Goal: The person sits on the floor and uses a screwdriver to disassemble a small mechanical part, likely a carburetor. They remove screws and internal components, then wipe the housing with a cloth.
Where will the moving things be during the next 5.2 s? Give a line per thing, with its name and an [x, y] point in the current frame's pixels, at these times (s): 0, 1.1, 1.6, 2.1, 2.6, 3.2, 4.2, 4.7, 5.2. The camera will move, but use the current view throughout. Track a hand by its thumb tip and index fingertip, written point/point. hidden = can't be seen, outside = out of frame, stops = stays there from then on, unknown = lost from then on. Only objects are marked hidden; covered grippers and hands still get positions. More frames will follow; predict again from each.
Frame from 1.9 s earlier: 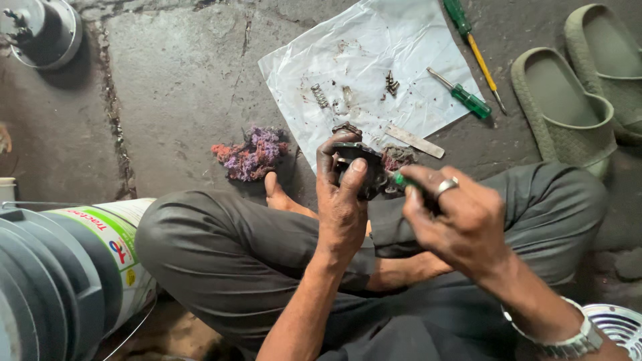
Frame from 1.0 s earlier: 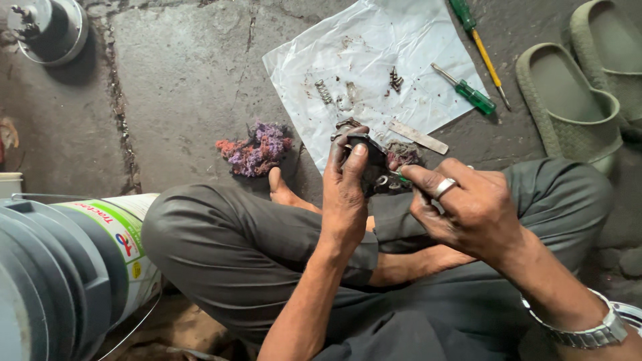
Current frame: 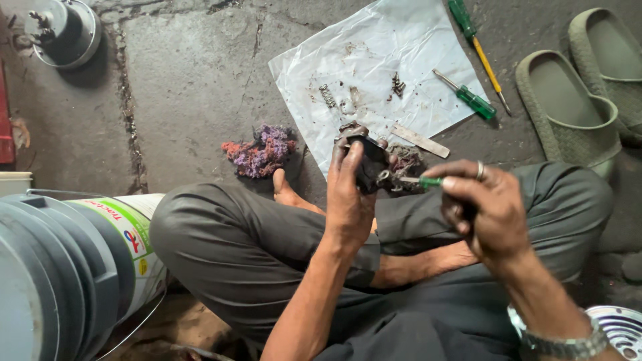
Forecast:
dark metal carburetor housing: [370, 163] [372, 154] [387, 161] [400, 165] [399, 167] [399, 164] [402, 166] [399, 169] [403, 173]
small green-handled screwdriver: [429, 182] [431, 237] [465, 193] [453, 184] [455, 180] [447, 189] [445, 180] [450, 174] [451, 176]
left hand: [354, 146]/[365, 132] [330, 145]/[371, 135] [362, 157]/[374, 122] [396, 166]/[391, 125] [394, 166]/[392, 128] [395, 166]/[391, 132] [402, 166]/[397, 134] [394, 163]/[397, 137] [395, 165]/[400, 141]
right hand: [449, 182]/[432, 179] [450, 226]/[428, 237] [469, 201]/[470, 185] [443, 182]/[448, 172] [447, 178]/[446, 168] [436, 186]/[436, 178] [433, 174]/[434, 175] [447, 163]/[446, 166] [450, 171]/[445, 174]

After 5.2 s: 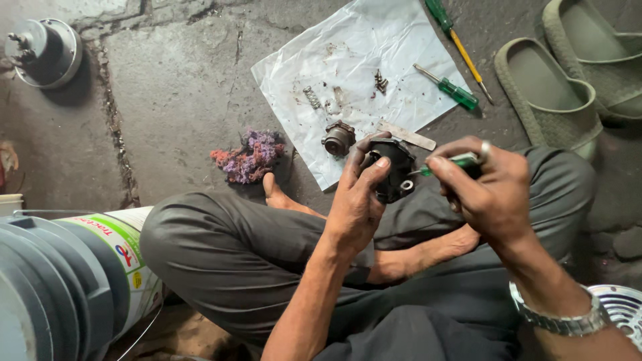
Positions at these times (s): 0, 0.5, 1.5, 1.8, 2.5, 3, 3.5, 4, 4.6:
dark metal carburetor housing: [391, 168] [386, 166] [383, 163] [380, 161] [364, 152] [355, 153] [366, 159] [371, 168] [364, 189]
small green-handled screwdriver: [437, 167] [425, 202] [411, 198] [421, 206] [397, 223] [416, 234] [449, 200] [442, 199] [415, 206]
left hand: [382, 161]/[387, 137] [373, 155]/[383, 144] [370, 152]/[378, 148] [366, 150]/[376, 146] [327, 142]/[371, 136] [316, 144]/[365, 135] [335, 144]/[391, 134] [322, 156]/[383, 156] [340, 154]/[383, 154]
right hand: [436, 163]/[432, 167] [423, 208]/[425, 194] [416, 216]/[409, 201] [425, 218]/[424, 204] [407, 245]/[400, 228] [435, 234]/[420, 227] [469, 199]/[456, 193] [458, 200]/[452, 194] [423, 211]/[424, 198]

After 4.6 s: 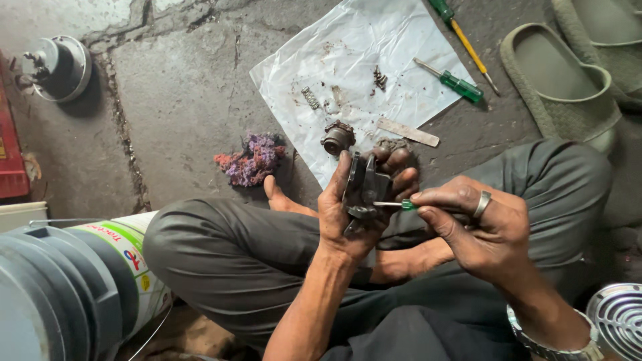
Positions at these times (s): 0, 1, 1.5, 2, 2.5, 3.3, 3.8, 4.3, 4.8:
dark metal carburetor housing: [364, 189] [374, 195] [376, 195] [381, 191] [374, 187] [372, 187] [372, 191] [379, 194] [377, 198]
small green-handled screwdriver: [413, 206] [430, 230] [412, 235] [407, 229] [400, 223] [406, 210] [398, 220] [406, 211] [408, 216]
left hand: [339, 154]/[382, 153] [341, 168]/[389, 164] [351, 164]/[395, 165] [358, 160]/[401, 162] [352, 158]/[390, 161] [345, 157]/[386, 158] [349, 159]/[390, 164] [356, 160]/[397, 167] [355, 161]/[397, 171]
right hand: [422, 211]/[422, 197] [438, 228]/[435, 217] [414, 239]/[415, 219] [416, 233]/[420, 217] [407, 228]/[402, 218] [410, 210]/[416, 198] [404, 222]/[403, 209] [418, 191]/[405, 200] [414, 207]/[405, 204]

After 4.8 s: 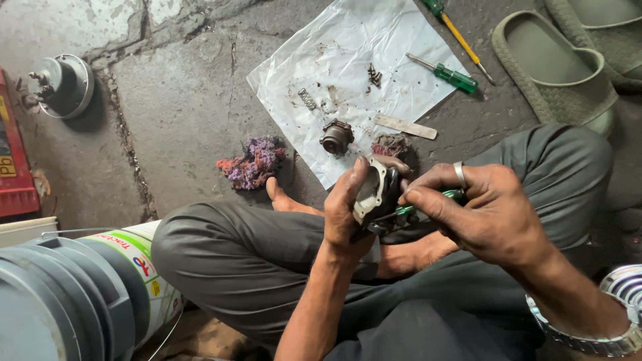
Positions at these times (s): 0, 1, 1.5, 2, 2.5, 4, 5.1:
dark metal carburetor housing: [378, 194] [375, 187] [370, 185] [371, 182] [372, 179] [332, 165] [346, 184]
small green-handled screwdriver: [409, 209] [410, 223] [403, 221] [401, 209] [420, 197] [390, 237] [401, 205]
left hand: [354, 158]/[396, 165] [348, 153]/[394, 160] [344, 153]/[389, 157] [344, 154]/[385, 153] [343, 155]/[383, 153] [306, 157]/[333, 130] [322, 169]/[361, 154]
right hand: [415, 199]/[406, 197] [413, 231]/[411, 212] [407, 239]/[406, 213] [406, 217]/[409, 199] [422, 214]/[429, 193] [405, 248]/[398, 226] [416, 212]/[409, 193]

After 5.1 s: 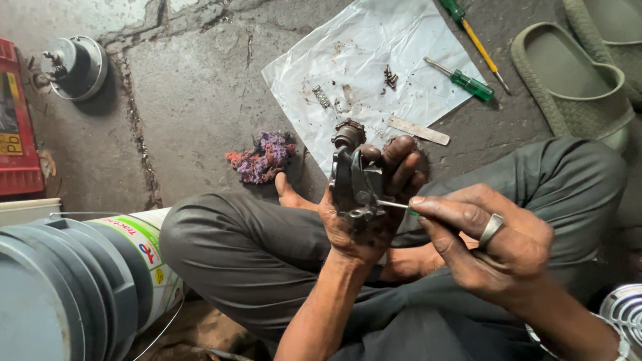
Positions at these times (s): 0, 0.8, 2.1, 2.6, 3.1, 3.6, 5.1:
dark metal carburetor housing: [357, 185] [372, 192] [386, 197] [384, 192] [381, 192] [382, 196] [392, 196]
small green-handled screwdriver: [414, 209] [422, 195] [428, 204] [434, 212] [433, 214] [424, 218] [436, 224]
left hand: [334, 167]/[375, 155] [351, 160]/[391, 167] [367, 158]/[410, 176] [362, 154]/[401, 171] [359, 155]/[405, 167] [364, 158]/[408, 172] [370, 159]/[429, 172]
right hand: [429, 216]/[424, 197] [434, 203]/[433, 185] [438, 214]/[433, 193] [450, 223]/[444, 204] [452, 226]/[443, 208] [441, 232]/[434, 212] [444, 230]/[444, 210]

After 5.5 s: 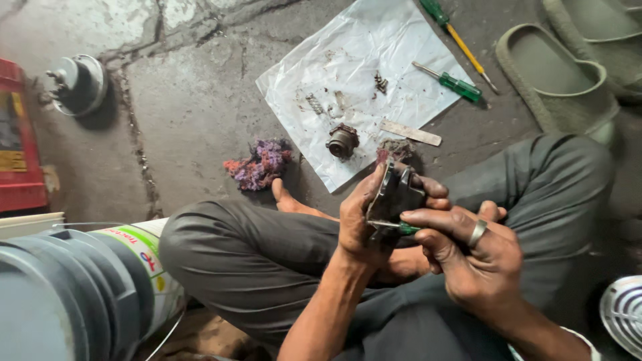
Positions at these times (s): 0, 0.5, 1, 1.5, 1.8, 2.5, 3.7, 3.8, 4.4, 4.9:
dark metal carburetor housing: [392, 199] [387, 196] [394, 197] [398, 197] [391, 192] [347, 174] [338, 175] [337, 175] [331, 176] [328, 177]
small green-handled screwdriver: [407, 228] [436, 227] [433, 229] [418, 228] [426, 227] [403, 243] [420, 227] [418, 225] [421, 226] [416, 239]
left hand: [373, 166]/[412, 179] [363, 163]/[404, 165] [372, 167]/[413, 179] [379, 166]/[421, 184] [371, 161]/[415, 171] [333, 162]/[353, 153] [323, 160]/[347, 147] [323, 162]/[346, 147] [293, 164]/[340, 149] [265, 183]/[338, 154]
right hand: [421, 234]/[412, 215] [444, 226]/[443, 206] [438, 238]/[437, 215] [440, 233]/[420, 222] [453, 238]/[433, 219] [419, 255]/[410, 235] [435, 230]/[421, 220] [433, 227]/[420, 218] [431, 229]/[422, 217] [430, 233]/[413, 234]

